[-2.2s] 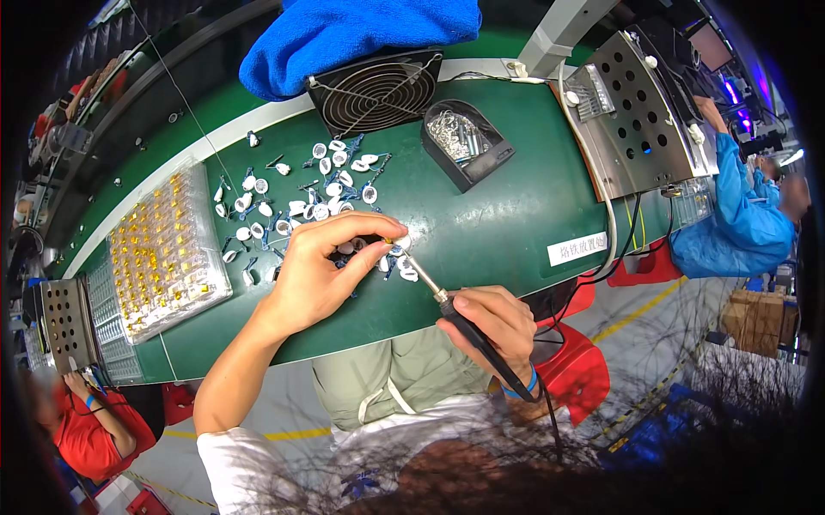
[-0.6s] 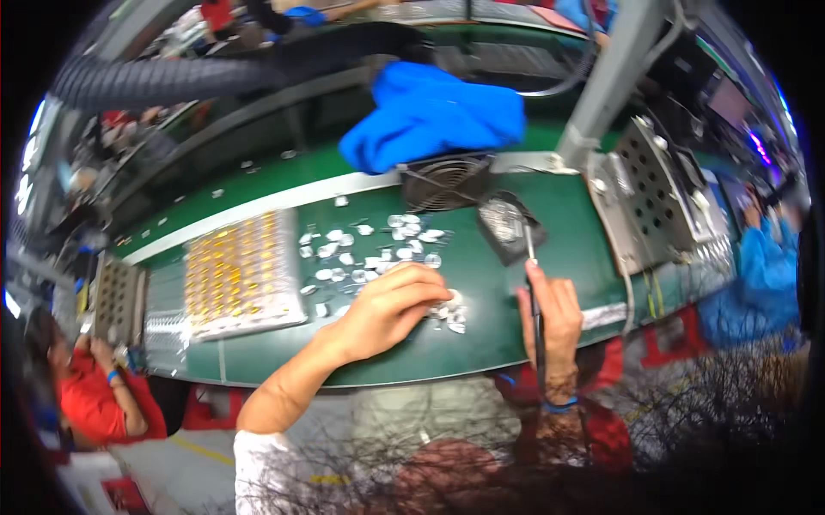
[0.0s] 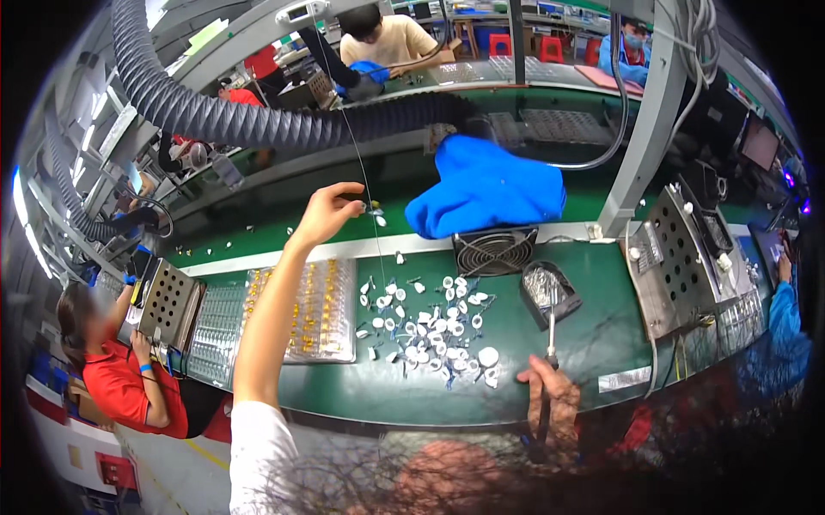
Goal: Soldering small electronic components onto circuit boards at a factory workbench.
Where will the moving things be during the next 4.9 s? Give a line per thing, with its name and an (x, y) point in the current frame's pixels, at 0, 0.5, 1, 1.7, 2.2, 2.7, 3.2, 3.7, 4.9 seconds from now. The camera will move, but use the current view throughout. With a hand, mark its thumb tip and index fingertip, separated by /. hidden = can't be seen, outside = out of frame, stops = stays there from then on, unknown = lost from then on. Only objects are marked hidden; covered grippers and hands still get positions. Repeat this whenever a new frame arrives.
soldering iron with black handle: (549, 376) (561, 373) (526, 381) (516, 377) (524, 377) (529, 370) (532, 366) (536, 376) (522, 416)
white earbud shell with circuit board: hidden (349, 208) (484, 353) stops
small yellow button battery: hidden hidden hidden hidden hidden hidden hidden (346, 309) (484, 351)
left hand: (356, 206)/(359, 193) (344, 213)/(344, 206) (465, 357)/(470, 352) (323, 249)/(325, 240) (319, 223)/(325, 216) (305, 252)/(311, 244) (282, 271)/(286, 263) (338, 307)/(346, 300) (473, 348)/(484, 344)
right hand: (530, 374)/(533, 356) (539, 374)/(542, 358) (505, 376)/(510, 371) (491, 384)/(495, 371) (494, 382)/(501, 367) (499, 382)/(509, 367) (502, 376)/(510, 364) (507, 377)/(517, 363) (498, 415)/(522, 397)

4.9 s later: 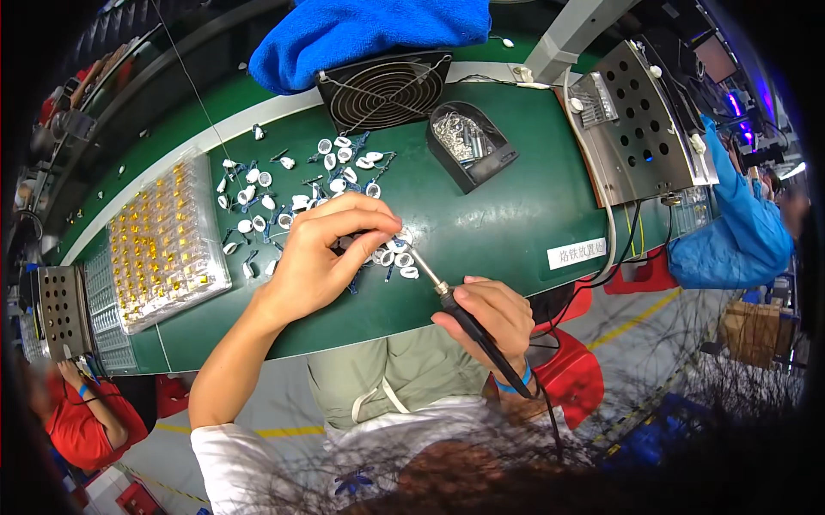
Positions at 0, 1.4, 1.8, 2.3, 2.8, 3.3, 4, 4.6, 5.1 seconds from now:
soldering iron with black handle: (462, 315) (463, 317) (460, 317) (463, 320) (498, 248) (472, 256) (489, 264) (439, 267) (444, 257)
white earbud shell with circuit board: (401, 239) (401, 239) (401, 239) (401, 239) (397, 237) (214, 104) (214, 104) hidden hidden
small yellow button battery: (394, 236) (394, 232) (394, 230) (394, 232) (307, 154) (230, 88) stops
white earbud shell with circuit board: hidden hidden hidden hidden hidden hidden (198, 158) (389, 231) (399, 238)
left hand: (380, 235)/(393, 227) (385, 245)/(394, 218) (385, 244)/(394, 216) (388, 243)/(396, 221) (377, 248)/(388, 230) (171, 112)/(173, 103) (199, 162)/(195, 149) (383, 224)/(379, 205) (160, 210)/(160, 196)
right hand: (431, 317)/(458, 293) (436, 321)/(461, 295) (432, 319)/(456, 293) (433, 322)/(456, 296) (467, 250)/(491, 212) (439, 263)/(452, 230) (451, 269)/(466, 240) (416, 266)/(415, 254) (414, 266)/(413, 250)

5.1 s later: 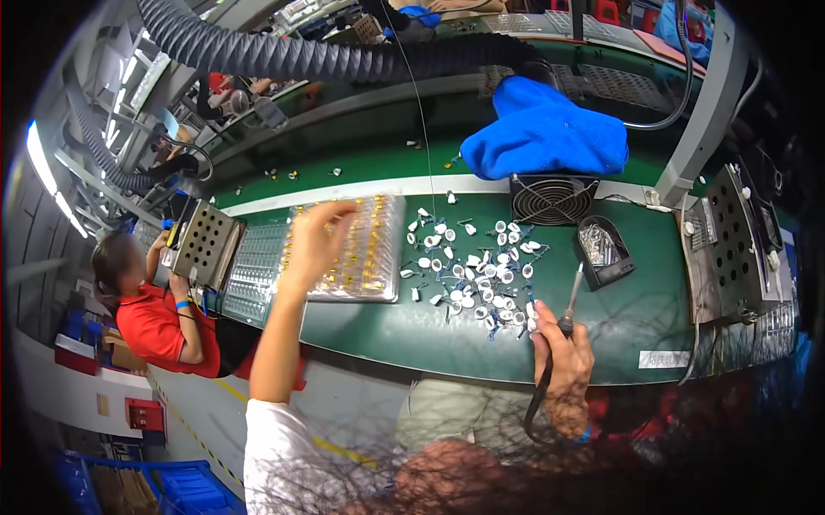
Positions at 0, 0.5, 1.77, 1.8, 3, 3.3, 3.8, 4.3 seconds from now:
soldering iron with black handle: (562, 335) (570, 334) (563, 378) (563, 379) (570, 378) (577, 377) (583, 354) (587, 365)
left hand: (357, 219)/(360, 209) (326, 210)/(333, 199) (528, 298)/(534, 296) (528, 298)/(534, 296) (526, 307)/(535, 299) (526, 305)/(533, 292) (521, 314)/(537, 295) (518, 312)/(529, 297)
right hand: (538, 337)/(542, 321) (537, 335)/(549, 318) (544, 372)/(569, 355) (544, 372)/(568, 355) (549, 374)/(574, 356) (555, 374)/(581, 355) (555, 348)/(573, 323) (554, 358)/(580, 333)

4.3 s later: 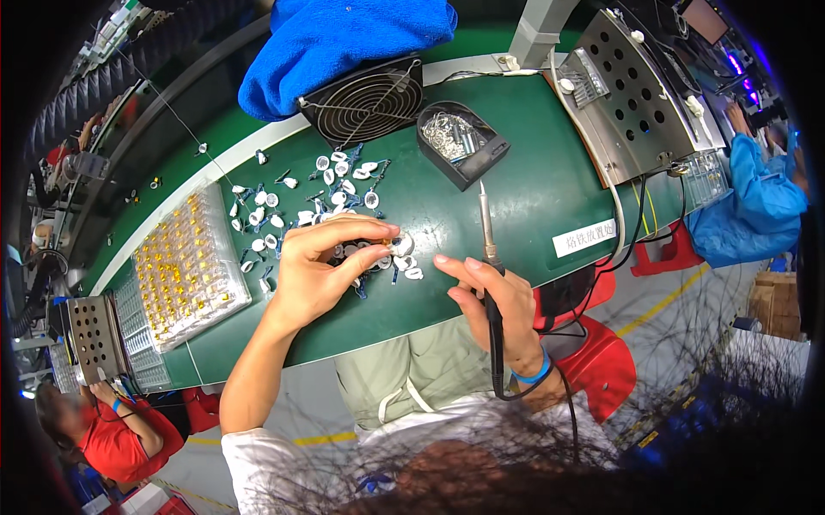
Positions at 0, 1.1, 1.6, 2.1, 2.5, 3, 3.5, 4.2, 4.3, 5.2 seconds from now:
soldering iron with black handle: (492, 283) (467, 304) (466, 305) (467, 306) (474, 298) (510, 215) (480, 247) (470, 273) (457, 268) (442, 265)
white earbud shell with circuit board: (401, 243) (401, 243) (401, 243) (401, 243) (403, 236) (338, 224) (261, 113) hidden hidden hidden
white earbud shell with circuit board: hidden hidden hidden hidden hidden hidden hidden (286, 219) (348, 232) (400, 241)
left hand: (382, 253)/(387, 232) (387, 244)/(387, 225) (389, 244)/(389, 225) (388, 248)/(389, 228) (388, 240)/(388, 224) (319, 236)/(317, 223) (241, 123)/(250, 104) (291, 222)/(280, 208) (340, 238)/(333, 224) (186, 198)/(186, 182)
right hand: (450, 286)/(465, 253) (439, 308)/(463, 278) (441, 309)/(461, 278) (442, 311)/(463, 279) (447, 307)/(468, 270) (482, 225)/(488, 180) (450, 257)/(455, 224) (441, 272)/(436, 256) (429, 270)/(419, 249) (422, 275)/(411, 257)

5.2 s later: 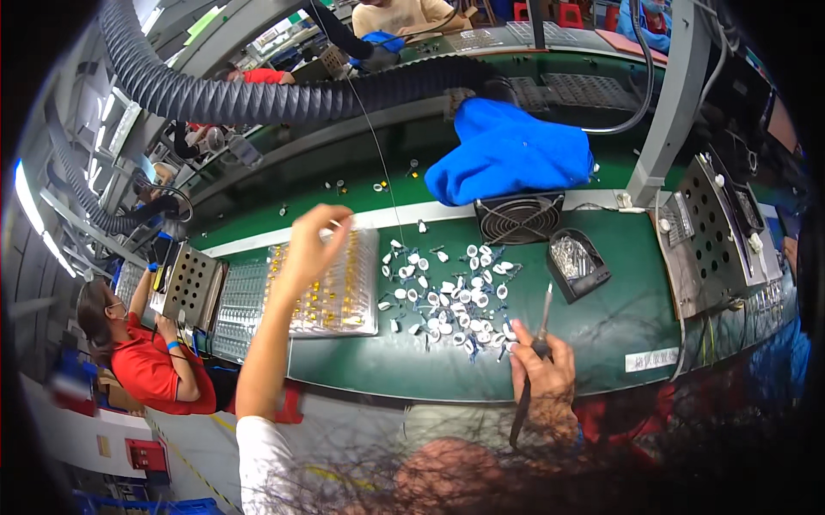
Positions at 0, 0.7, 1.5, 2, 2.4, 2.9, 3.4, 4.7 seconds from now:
soldering iron with black handle: (536, 357) (556, 358) (558, 355) (561, 359) (564, 366) (553, 392) (544, 393) (544, 393)
small yellow button battery: hidden hidden hidden (397, 251) (475, 291) (506, 325) stops
left hand: (350, 228)/(354, 216) (355, 198)/(359, 186) (315, 282)/(322, 272) (392, 259)/(397, 248) (465, 299)/(476, 286) (497, 327)/(507, 320) stops
right hand: (518, 361)/(517, 343) (524, 360)/(533, 348) (526, 354)/(537, 340) (532, 360)/(542, 342) (536, 364)/(547, 346) (533, 391)/(558, 367) (527, 387)/(543, 369) (527, 390)/(546, 369)

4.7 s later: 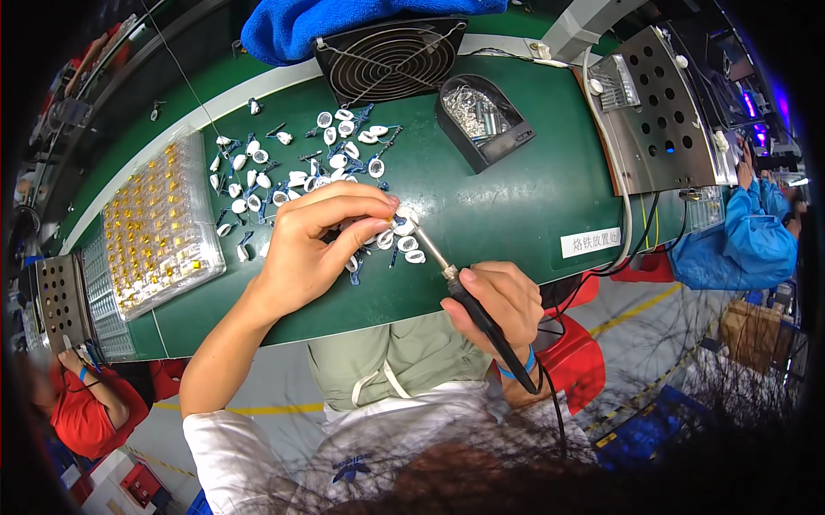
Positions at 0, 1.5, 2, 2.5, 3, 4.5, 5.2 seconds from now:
soldering iron with black handle: (467, 301) (463, 304) (478, 293) (505, 229) (498, 251) (457, 250) (465, 243)
white earbud shell with circuit board: hidden hidden hidden hidden (268, 101) (404, 212) (404, 218)
left hand: (380, 224)/(388, 211) (384, 226)/(394, 211) (381, 223)/(391, 210) (181, 147)/(179, 136) (262, 110)/(259, 96) (378, 226)/(391, 207) (140, 246)/(139, 230)
right hand: (441, 296)/(462, 271) (437, 298)/(455, 273) (451, 292)/(477, 256) (470, 236)/(491, 194) (463, 246)/(479, 218) (422, 255)/(425, 243) (414, 262)/(425, 237)

